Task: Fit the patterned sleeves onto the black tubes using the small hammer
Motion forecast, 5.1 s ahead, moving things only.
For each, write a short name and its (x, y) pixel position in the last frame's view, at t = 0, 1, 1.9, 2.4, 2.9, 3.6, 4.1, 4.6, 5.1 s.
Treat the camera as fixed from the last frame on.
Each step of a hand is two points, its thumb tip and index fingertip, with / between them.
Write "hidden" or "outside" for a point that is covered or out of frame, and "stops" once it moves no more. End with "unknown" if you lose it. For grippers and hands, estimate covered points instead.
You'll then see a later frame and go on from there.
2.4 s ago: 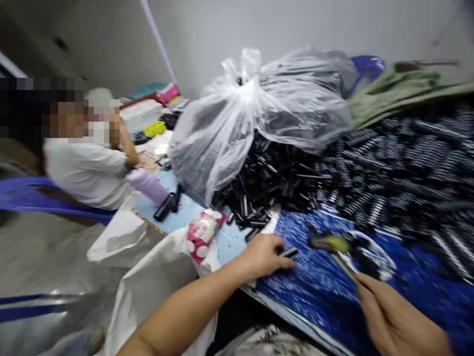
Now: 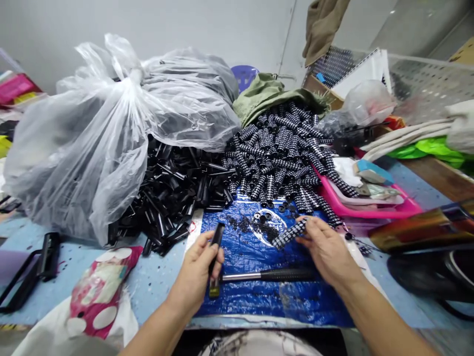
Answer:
small hammer with yellow tip: (261, 275) (261, 275) (261, 275) (252, 272) (224, 302) (236, 293) (256, 282) stops
black tube: (216, 245) (234, 266) (237, 274) (205, 266) (206, 269) hidden hidden hidden hidden
patterned sleeve: (290, 234) (247, 277) (242, 282) (208, 269) (208, 271) hidden hidden hidden hidden
black tube: hidden hidden hidden hidden hidden hidden (192, 227) (197, 237) (226, 250)
patterned sleeve: hidden hidden hidden hidden hidden hidden hidden (304, 206) (289, 250)
left hand: (222, 244)/(218, 239) (249, 267)/(246, 278) (241, 263)/(244, 266) (211, 273)/(208, 267) (217, 278)/(203, 268) (169, 259)/(173, 260) (195, 236)/(195, 241) (205, 230)/(204, 233) (235, 245)/(236, 256)
right hand: (307, 221)/(299, 222) (249, 302)/(253, 254) (241, 305)/(246, 253) (259, 278)/(254, 271) (239, 296)/(227, 286) (245, 288)/(245, 280) (296, 202)/(301, 198) (306, 217)/(310, 210) (292, 219)/(273, 224)

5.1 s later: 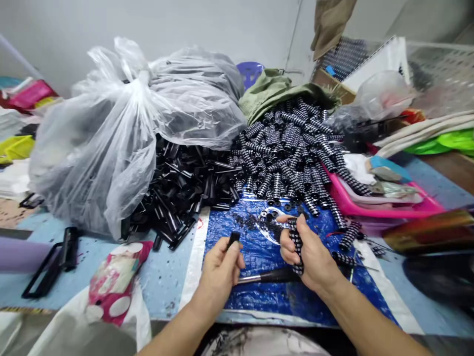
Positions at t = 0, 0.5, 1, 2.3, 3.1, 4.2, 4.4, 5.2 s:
small hammer with yellow tip: (261, 277) (261, 277) (261, 277) (234, 294) (266, 279) stops
black tube: (232, 246) (248, 251) (254, 259) (207, 266) hidden hidden hidden hidden
patterned sleeve: (295, 247) (262, 256) (258, 263) (209, 267) hidden hidden hidden hidden
black tube: hidden hidden hidden hidden hidden (226, 267) (240, 275) (244, 269)
patterned sleeve: (350, 236) (350, 236) (350, 236) (350, 236) (350, 236) (284, 270) (272, 277) (248, 281)
left hand: (241, 242)/(242, 252) (273, 259)/(261, 265) (256, 243)/(265, 255) (221, 271)/(208, 259) (187, 234)/(187, 240) (240, 267)/(238, 274) (265, 281)/(257, 273) (240, 258)/(249, 275)
right hand: (298, 216)/(279, 222) (264, 296)/(276, 221) (257, 281)/(268, 243) (237, 299)/(229, 288) (331, 252)/(324, 241) (281, 251)/(267, 254) unknown

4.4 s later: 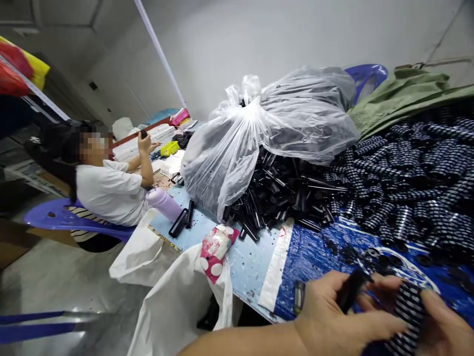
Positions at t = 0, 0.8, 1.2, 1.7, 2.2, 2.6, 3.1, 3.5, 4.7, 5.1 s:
small hammer with yellow tip: (299, 298) (299, 298) (299, 298) (354, 290) (323, 320) (367, 327) (364, 316) stops
black tube: (350, 291) (353, 287) (337, 281) (293, 269) (289, 273) (200, 314) hidden hidden hidden hidden
patterned sleeve: (406, 318) (362, 303) (341, 291) (295, 273) (292, 275) (201, 318) hidden hidden hidden hidden
black tube: hidden hidden hidden hidden hidden hidden (267, 229) (285, 234) (368, 283) (354, 275)
patterned sleeve: hidden hidden hidden hidden hidden hidden outside outside (398, 287) (376, 306)
left hand: (393, 316)/(371, 302) (352, 273)/(358, 298) (348, 280)/(346, 278) (301, 284)/(290, 273) (300, 286)/(288, 268) (239, 265)/(241, 261) (269, 243)/(271, 240) (289, 241)/(276, 244) (413, 310)/(394, 307) (351, 266)/(360, 296)

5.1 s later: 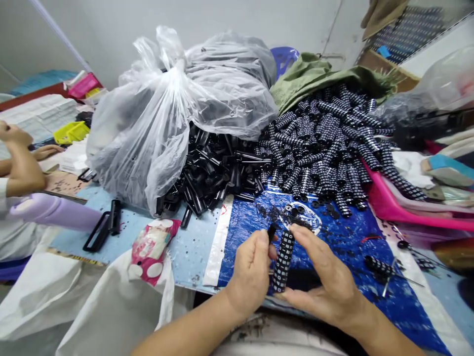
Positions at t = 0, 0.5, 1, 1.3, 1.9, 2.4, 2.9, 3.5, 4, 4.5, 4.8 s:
small hammer with yellow tip: (295, 276) (295, 276) (285, 247) (267, 260) (277, 270) (292, 262) stops
black tube: (270, 240) (271, 249) (234, 247) (226, 246) (127, 324) hidden hidden hidden hidden hidden hidden
patterned sleeve: (283, 261) (274, 255) (236, 250) (213, 267) (126, 331) hidden hidden hidden hidden hidden hidden
black tube: hidden hidden hidden hidden hidden hidden (207, 211) (216, 247) (234, 199) (267, 241) (267, 238)
patterned sleeve: hidden hidden hidden hidden hidden hidden (347, 199) (334, 243) (312, 251) (281, 241) (281, 255)
black tube: hidden hidden hidden hidden hidden hidden hidden (233, 250) (250, 208) (246, 210) (246, 210)
left hand: (268, 234)/(275, 256) (282, 241)/(280, 242) (239, 257)/(232, 250) (240, 260)/(228, 249) (161, 314)/(166, 293) (193, 218)/(192, 223) (208, 215)/(207, 212) (227, 232)/(222, 234) (242, 197)/(245, 201) (292, 248)/(281, 255) (270, 233)/(275, 251)
right hand: (282, 277)/(297, 234) (274, 275)/(293, 234) (291, 261)/(283, 247) (276, 267)/(265, 253) (287, 275)/(283, 265) (331, 225)/(330, 221) (348, 207)/(352, 200) (337, 214)/(319, 224) (314, 220)/(296, 226) (288, 255)/(288, 211) (277, 278)/(295, 232)

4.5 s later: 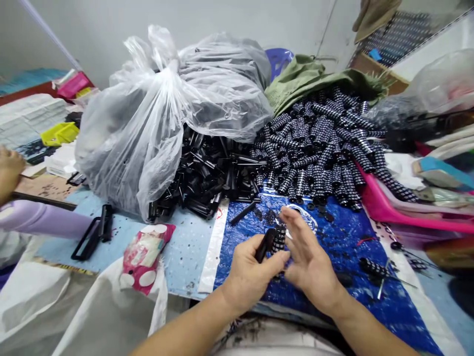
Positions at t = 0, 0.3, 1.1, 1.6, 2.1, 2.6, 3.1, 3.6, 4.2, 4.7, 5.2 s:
small hammer with yellow tip: (281, 274) (281, 274) (288, 271) (272, 257) (267, 285) (294, 272) stops
black tube: (264, 246) (265, 244) (238, 241) (230, 243) (224, 251) hidden hidden hidden hidden hidden hidden
patterned sleeve: (278, 247) (279, 262) (245, 240) (236, 247) (227, 253) hidden hidden hidden hidden hidden hidden
black tube: (243, 214) (243, 214) (243, 214) (243, 214) (243, 214) (243, 214) (246, 207) (248, 244) (259, 238) (285, 235) (272, 233)
patterned sleeve: hidden hidden hidden hidden hidden hidden (323, 183) (314, 223) (308, 252) (297, 235) (280, 255)
left hand: (290, 254)/(279, 261) (267, 239)/(273, 257) (249, 244)/(249, 242) (242, 255)/(231, 250) (225, 258)/(217, 254) (236, 219)/(234, 220) (244, 215)/(244, 219) (253, 225)/(249, 235) (268, 235)/(268, 242) (308, 245)/(298, 245) (270, 227)/(276, 249)
right hand: (286, 262)/(286, 216) (275, 285)/(294, 239) (284, 277)/(283, 254) (279, 266)/(270, 254) (273, 289)/(263, 277) (310, 210)/(314, 207) (318, 188)/(326, 178) (317, 232)/(319, 222) (311, 222)/(290, 224) (309, 225)/(290, 212) (275, 275)/(293, 230)

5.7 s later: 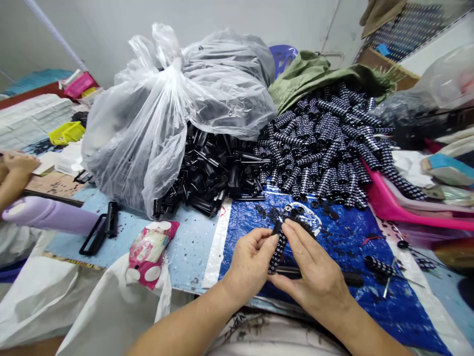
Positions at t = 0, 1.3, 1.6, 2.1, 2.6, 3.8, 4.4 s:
small hammer with yellow tip: (292, 271) (260, 282) (285, 270) (288, 266) stops
black tube: (275, 234) (236, 237) (144, 309) hidden hidden hidden hidden
patterned sleeve: (278, 250) (241, 238) (147, 314) hidden hidden hidden hidden
black tube: hidden hidden hidden hidden (246, 219) (289, 233) (283, 233)
patterned sleeve: hidden hidden hidden hidden (348, 182) (307, 229) (288, 253)
left hand: (283, 236)/(281, 239) (245, 250)/(235, 240) (157, 325)/(155, 301) (248, 204)/(252, 205) (246, 218)/(248, 220) (314, 243)/(304, 242) (281, 231)/(288, 250)
right hand: (273, 265)/(287, 229) (263, 282)/(257, 275) (284, 276)/(279, 267) (324, 227)/(322, 223) (339, 188)/(352, 179) (320, 229)/(297, 207) (282, 277)/(307, 232)

